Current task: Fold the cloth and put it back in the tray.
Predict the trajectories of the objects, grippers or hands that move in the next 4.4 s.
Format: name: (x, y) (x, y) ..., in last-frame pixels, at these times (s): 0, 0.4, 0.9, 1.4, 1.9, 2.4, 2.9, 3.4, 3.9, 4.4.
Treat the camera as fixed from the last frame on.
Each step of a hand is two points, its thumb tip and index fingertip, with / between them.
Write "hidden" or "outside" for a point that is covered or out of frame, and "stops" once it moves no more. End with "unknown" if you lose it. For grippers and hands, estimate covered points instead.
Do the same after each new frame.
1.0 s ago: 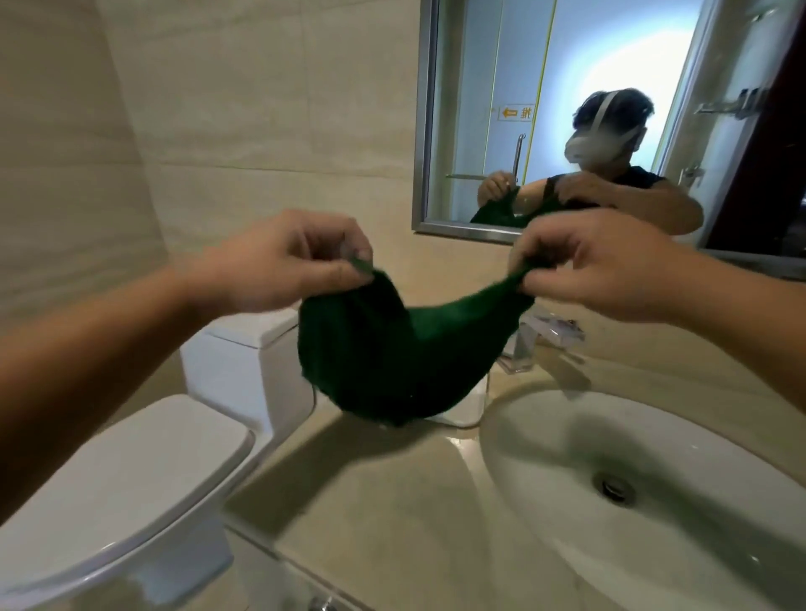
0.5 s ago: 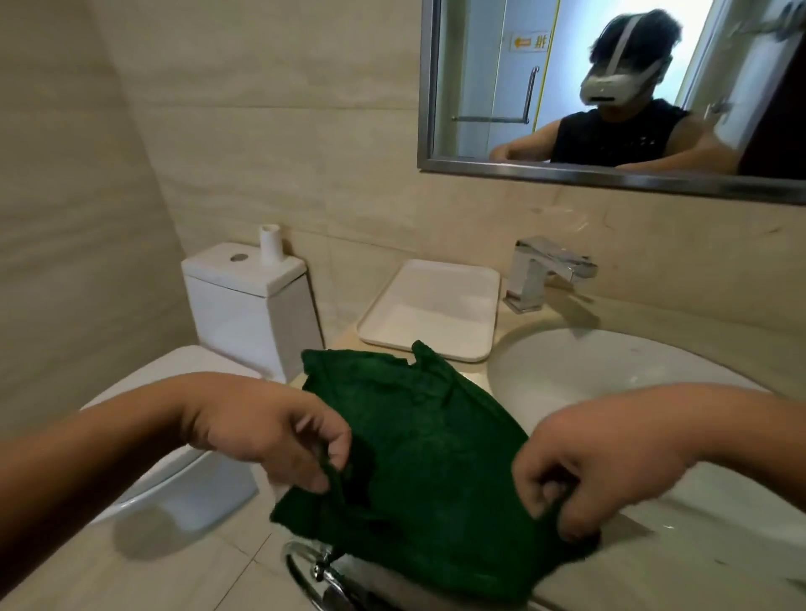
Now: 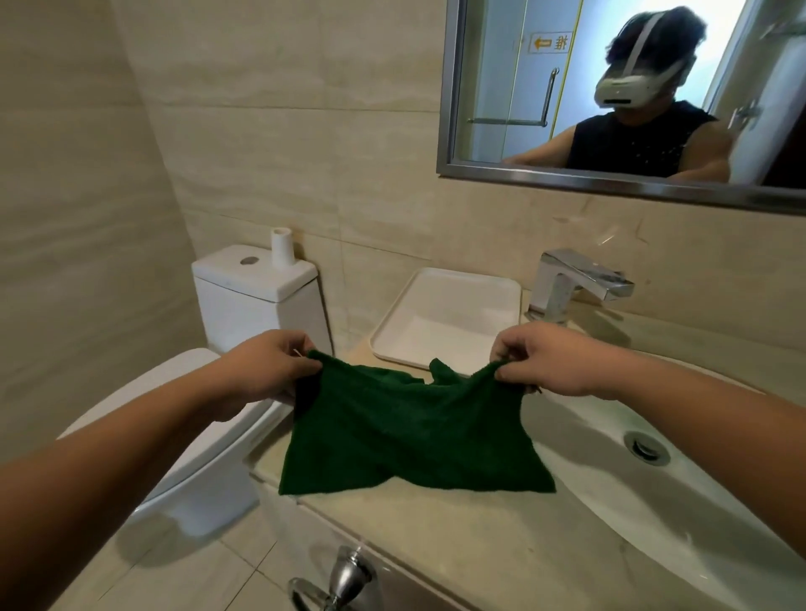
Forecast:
dark green cloth: (413, 428) (413, 422) (438, 391) (403, 375) (401, 367) (425, 366) (434, 436) (440, 412) (435, 422) (436, 440)
left hand: (315, 366)/(315, 371) (333, 361)/(329, 359) (435, 256)/(437, 250) (448, 235)/(448, 230) (404, 218)/(399, 207) (321, 302)/(341, 306) (341, 373)/(346, 371) (352, 330)/(345, 342) (359, 433)/(336, 426) (319, 451)/(317, 454)
right hand: (499, 376)/(499, 376) (503, 369)/(508, 369) (435, 346)/(423, 325) (427, 326)/(412, 305) (459, 429)/(455, 426) (534, 348)/(532, 362) (526, 395)/(522, 397) (548, 357)/(533, 362) (510, 458)/(543, 453) (571, 511)/(575, 477)

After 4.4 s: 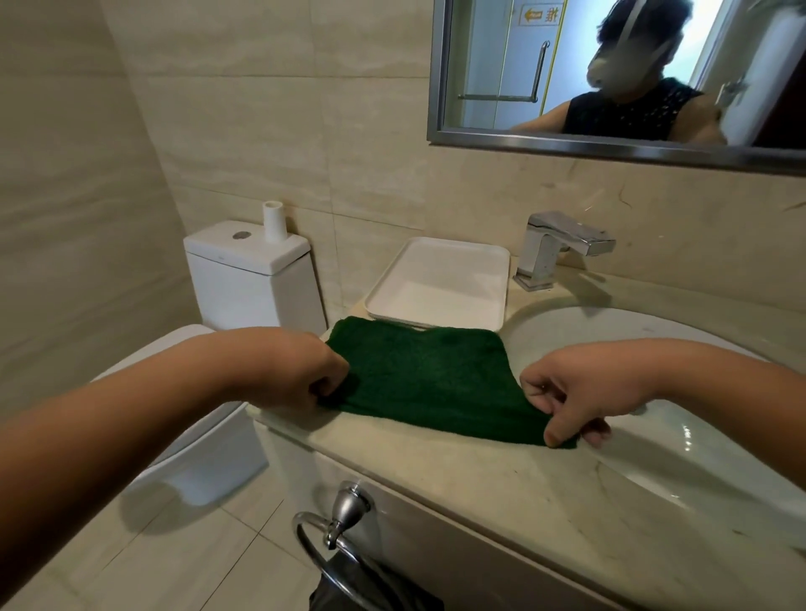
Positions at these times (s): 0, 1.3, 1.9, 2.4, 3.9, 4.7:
dark green cloth: (428, 382) (428, 393) (381, 377) (362, 382) (363, 386) (384, 368)
left hand: (318, 397)/(317, 398) (458, 336)/(441, 357) (364, 364)/(382, 358) (341, 343)/(340, 336) (302, 432)/(331, 411) (357, 389)/(373, 356)
right hand: (552, 438)/(556, 410) (422, 311)/(426, 313) (390, 291)/(383, 295) (385, 345)/(369, 343) (401, 424)/(402, 415) (398, 361)/(413, 356)

